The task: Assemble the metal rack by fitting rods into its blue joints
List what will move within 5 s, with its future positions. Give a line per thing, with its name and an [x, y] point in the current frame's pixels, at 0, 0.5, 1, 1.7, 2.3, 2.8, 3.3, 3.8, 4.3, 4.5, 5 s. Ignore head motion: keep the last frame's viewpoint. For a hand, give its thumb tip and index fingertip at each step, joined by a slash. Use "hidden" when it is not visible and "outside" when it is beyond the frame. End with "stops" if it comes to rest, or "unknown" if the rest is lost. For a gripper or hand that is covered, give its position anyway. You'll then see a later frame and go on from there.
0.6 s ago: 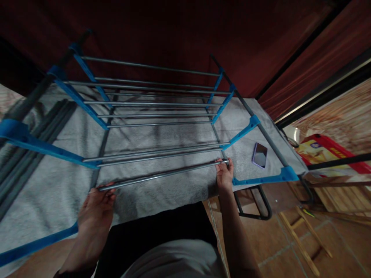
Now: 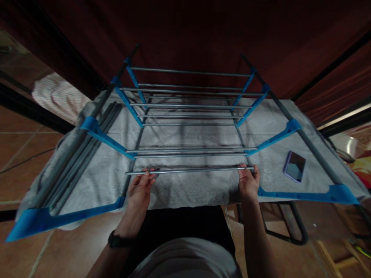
left hand: [151, 171]/[147, 173] [152, 169]/[149, 175] [152, 168]/[149, 174] [156, 170]/[152, 171] [155, 169]/[151, 171] [155, 169]/[149, 175] [153, 169]/[148, 177] [156, 170]/[151, 175] [152, 168]/[150, 175] [142, 168]/[150, 171] [129, 167]/[134, 170]

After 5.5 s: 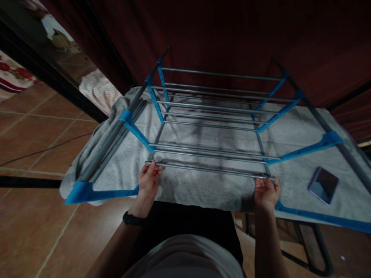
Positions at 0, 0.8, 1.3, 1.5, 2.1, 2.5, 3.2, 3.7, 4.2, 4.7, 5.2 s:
left hand: [156, 160]/[154, 164] [179, 164]/[173, 165] [181, 165]/[174, 164] [181, 164]/[175, 163] [181, 166]/[176, 164] [182, 166]/[174, 167] [182, 167]/[175, 167] [182, 167]/[175, 168] [182, 167]/[174, 167] stops

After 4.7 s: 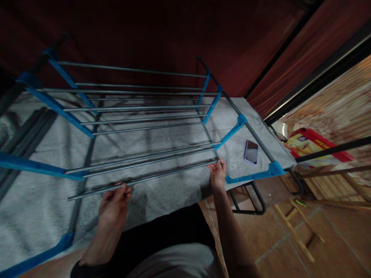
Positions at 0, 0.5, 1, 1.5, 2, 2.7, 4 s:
grey metal rod: [163, 174] [163, 174] [163, 174] [164, 174] [166, 174] [157, 178] [135, 128]
left hand: [129, 186]/[118, 192] [129, 185]/[118, 193] [129, 185]/[119, 191] [132, 185]/[124, 189] [137, 184]/[128, 188] [135, 182]/[128, 185] [163, 177]/[161, 161]
right hand: [218, 161]/[220, 161] [219, 161]/[220, 161] [213, 162]/[220, 161] [210, 163]/[221, 158] [205, 163]/[224, 158] [209, 168]/[222, 163] [171, 191]/[169, 183]

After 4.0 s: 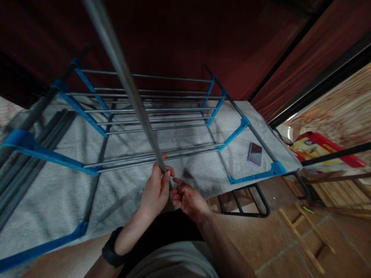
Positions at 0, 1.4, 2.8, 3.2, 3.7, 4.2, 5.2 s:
grey metal rod: [146, 127] [169, 182] [171, 180] [170, 178] [170, 178] [170, 179] [167, 181]
left hand: [170, 173]/[168, 158] [152, 192]/[157, 187] [129, 196]/[131, 193] [130, 195]/[130, 191] [125, 196]/[125, 194] [124, 198]/[125, 194] [109, 202]/[120, 190]
right hand: [177, 187]/[174, 180] [210, 166]/[211, 165] [218, 162]/[218, 164] [217, 161]/[217, 162] [219, 161]/[218, 162] [221, 161]/[218, 163] unknown

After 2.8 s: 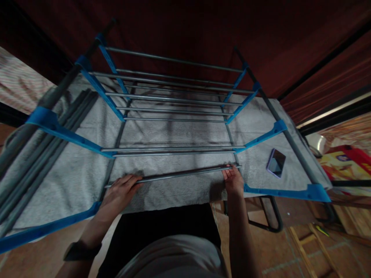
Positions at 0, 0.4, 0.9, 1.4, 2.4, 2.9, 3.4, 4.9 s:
grey metal rod: [181, 175] [180, 173] [180, 173] [180, 173] [177, 175] [185, 171] stops
left hand: [140, 184]/[141, 181] [141, 183]/[141, 179] [136, 183]/[136, 180] [135, 185]/[136, 180] [122, 185]/[132, 176] [131, 183]/[141, 171] [136, 181]/[146, 172] [141, 183]/[152, 173]

